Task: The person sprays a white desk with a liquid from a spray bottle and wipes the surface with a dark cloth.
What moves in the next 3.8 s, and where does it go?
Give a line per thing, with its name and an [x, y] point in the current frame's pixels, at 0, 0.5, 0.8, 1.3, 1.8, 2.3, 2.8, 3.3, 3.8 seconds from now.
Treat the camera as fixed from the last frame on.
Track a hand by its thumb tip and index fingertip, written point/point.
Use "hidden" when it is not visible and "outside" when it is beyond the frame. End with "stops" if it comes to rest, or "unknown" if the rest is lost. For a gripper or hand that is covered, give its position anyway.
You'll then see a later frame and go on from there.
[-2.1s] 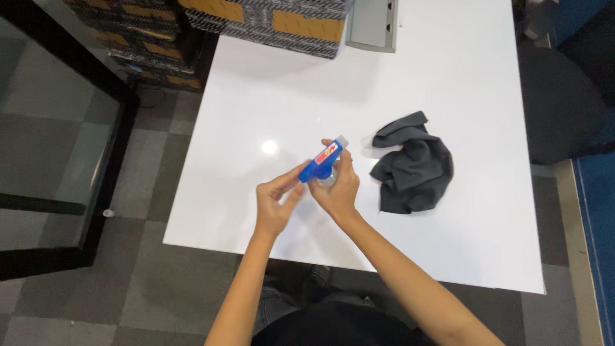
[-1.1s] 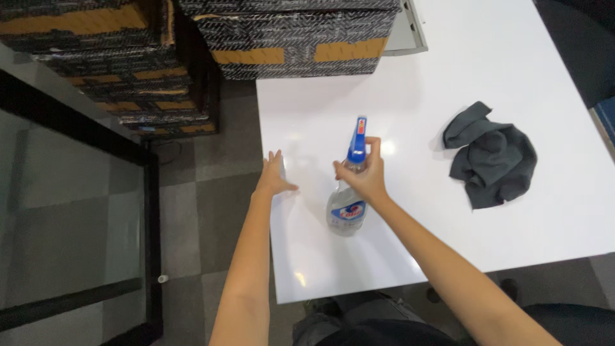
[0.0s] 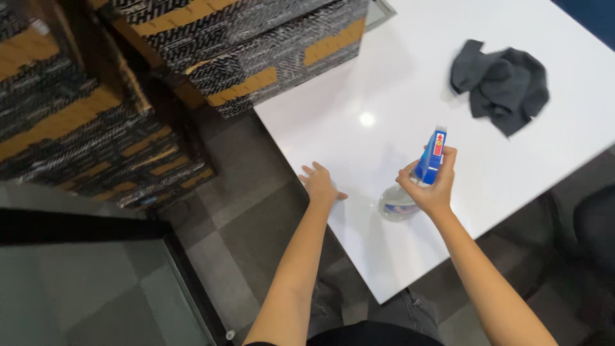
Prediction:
clear spray bottle with blue trigger head: [411, 185] [412, 204] [402, 174] [389, 118] [404, 114] stops
large cardboard box wrapped in black fragile tape: [226, 21] [226, 21] [226, 21] [226, 21] [226, 21] outside outside outside outside
left hand: [345, 199]/[312, 164] [339, 200]/[309, 166] [315, 176]/[303, 166] [237, 116]/[207, 112] [236, 97]/[193, 79] [236, 85]/[174, 59] [230, 80]/[193, 64] [219, 71]/[145, 48] [223, 67]/[159, 45]
right hand: [402, 172]/[430, 154] [402, 193]/[436, 181] [398, 157]/[430, 145] [388, 101]/[424, 98] [371, 131]/[420, 143] [329, 29]/[348, 31] [321, 33]/[341, 23] [339, 18]/[358, 22] [342, 1]/[358, 11]

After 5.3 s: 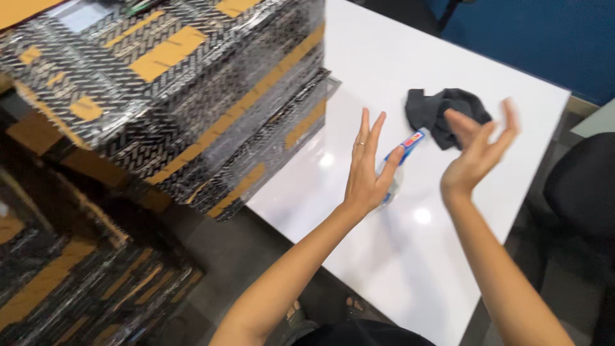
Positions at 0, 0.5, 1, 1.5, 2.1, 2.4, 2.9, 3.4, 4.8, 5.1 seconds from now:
clear spray bottle with blue trigger head: [397, 169] [408, 158] [382, 170] [373, 203] [378, 217] [392, 211] [403, 197] [416, 224] [463, 249] [474, 245]
left hand: [401, 151]/[379, 112] [427, 156]/[405, 128] [318, 194]/[292, 179] [294, 202]/[270, 186] [290, 204]/[274, 191] [300, 203]/[286, 187] [303, 205]/[294, 189] [304, 200]/[293, 183] [349, 202]/[342, 182] [356, 203]/[348, 183]
right hand: [496, 121]/[508, 100] [395, 165]/[411, 139] [374, 156]/[380, 141] [335, 191]/[329, 188] [344, 205]/[344, 204] [357, 194]/[351, 190] [377, 168]/[374, 166] [377, 203]/[368, 196] [432, 217]/[419, 195] [441, 216]/[433, 208]

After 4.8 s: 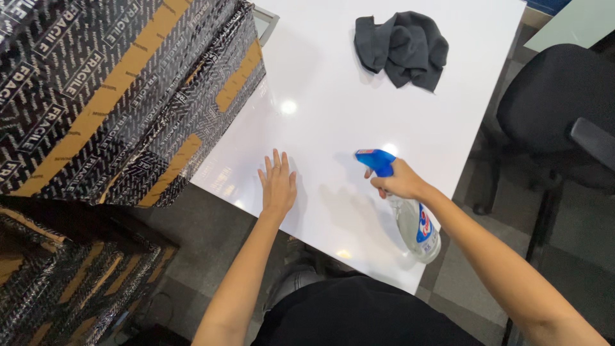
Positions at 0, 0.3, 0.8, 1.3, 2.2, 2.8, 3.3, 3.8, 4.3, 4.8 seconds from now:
clear spray bottle with blue trigger head: [409, 211] [421, 205] [434, 249] [443, 258] [467, 343] [520, 311] [541, 238] [566, 114] outside outside
dark grey cloth: [404, 49] [404, 49] [404, 49] [404, 49] [404, 49] [404, 49] [404, 49] [404, 49] [404, 49] [387, 59]
left hand: [293, 175]/[283, 155] [300, 175]/[289, 155] [316, 177]/[307, 156] [322, 186]/[314, 162] [351, 201]/[345, 178] [374, 214]/[363, 194] [400, 194]/[383, 181] [454, 94]/[428, 84] [479, 36]/[458, 19] outside
right hand: [375, 183]/[362, 160] [385, 180]/[378, 172] [394, 224]/[390, 218] [418, 214]/[415, 208] [437, 292]/[435, 283] [490, 267]/[489, 259] [519, 214]/[510, 198] [550, 103]/[544, 90] outside outside

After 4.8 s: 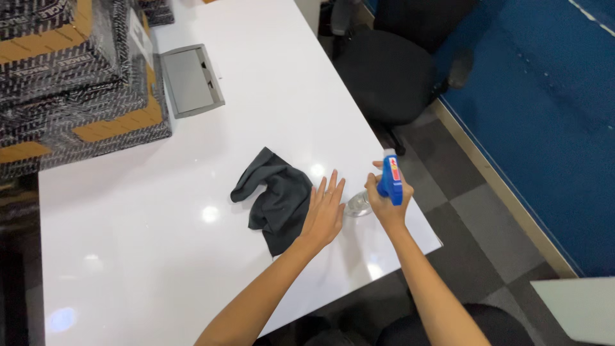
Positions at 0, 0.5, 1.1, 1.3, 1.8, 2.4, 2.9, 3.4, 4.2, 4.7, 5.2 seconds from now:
clear spray bottle with blue trigger head: [375, 192] [379, 186] [392, 192] [392, 192] [392, 192] [392, 192] [392, 192] [392, 192] [392, 192] [392, 192] hidden
dark grey cloth: [280, 197] [284, 198] [283, 194] [283, 197] [251, 220] [225, 199] [216, 198] [286, 169] [224, 221] [220, 222] [189, 205]
left hand: [342, 207]/[342, 180] [276, 191]/[266, 167] [253, 198]/[245, 187] [259, 189]/[259, 175] [208, 188]/[208, 151] [150, 215]/[154, 218] [120, 209]/[104, 200] [145, 222]/[146, 211] [37, 273]/[34, 261] [59, 226]/[60, 217] [55, 223]/[58, 220]
right hand: [369, 174]/[372, 170] [368, 176]/[399, 155] [299, 212]/[302, 199] [278, 205]/[282, 167] [228, 180]/[224, 164] [202, 131]/[185, 148] [220, 153]/[210, 170] [259, 90]/[251, 89] [128, 281]/[116, 261] [127, 248]/[114, 230] [82, 220]/[73, 198]

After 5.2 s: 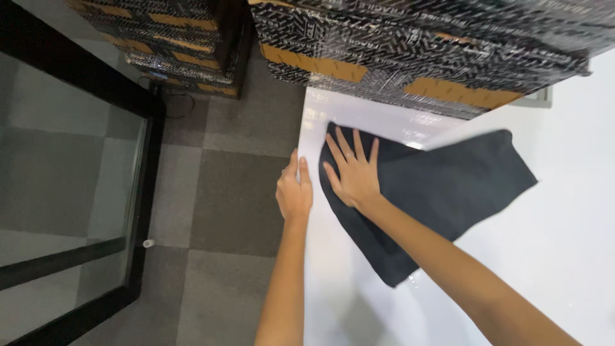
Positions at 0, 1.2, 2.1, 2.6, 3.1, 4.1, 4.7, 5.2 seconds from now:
dark grey cloth: [421, 192] [501, 239] [400, 189] [419, 186] [500, 222] [407, 261] [504, 338] [426, 298]
left hand: [302, 159]/[295, 149] [294, 159]/[295, 152] [300, 159]/[298, 154] [300, 156]/[299, 148] [296, 154]/[297, 150] [287, 164]/[288, 154] [280, 241]/[287, 248] [283, 238]/[290, 241]
right hand: [326, 166]/[328, 136] [442, 156]/[464, 137] [312, 140]/[314, 108] [325, 135]/[327, 107] [430, 148]/[444, 123] [306, 239]/[305, 211] [395, 312]/[401, 280] [325, 265]/[324, 232]

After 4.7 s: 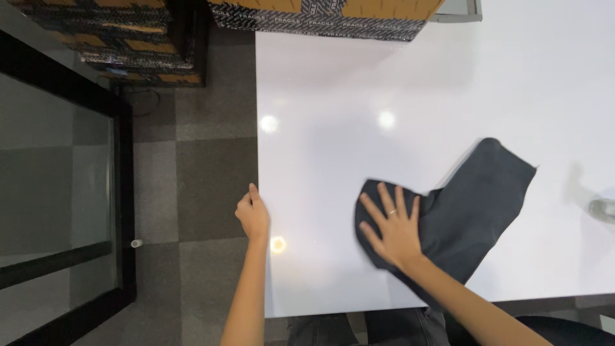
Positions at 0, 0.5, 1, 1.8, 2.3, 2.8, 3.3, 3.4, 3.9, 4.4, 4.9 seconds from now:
dark grey cloth: [454, 221] [384, 202] [368, 200] [479, 238] [450, 282] [359, 244] [363, 257] [363, 259] [419, 251] [442, 240] [459, 218]
left hand: [251, 187]/[261, 197] [255, 185]/[263, 190] [251, 203]/[265, 203] [240, 256]/[246, 260] [237, 255]/[252, 258] [231, 253]/[253, 255] [231, 246]/[252, 245] [227, 247]/[252, 245] [237, 248]/[246, 248] [274, 220]/[264, 202] [274, 178]/[260, 164]
right hand: [363, 226]/[363, 196] [293, 195]/[287, 165] [273, 198]/[267, 169] [420, 265]/[422, 236] [357, 245]/[364, 216] [258, 245]/[247, 218] [260, 281]/[251, 252] [259, 295]/[250, 265] [353, 296]/[343, 270] [369, 266]/[365, 239] [370, 218]/[370, 189]

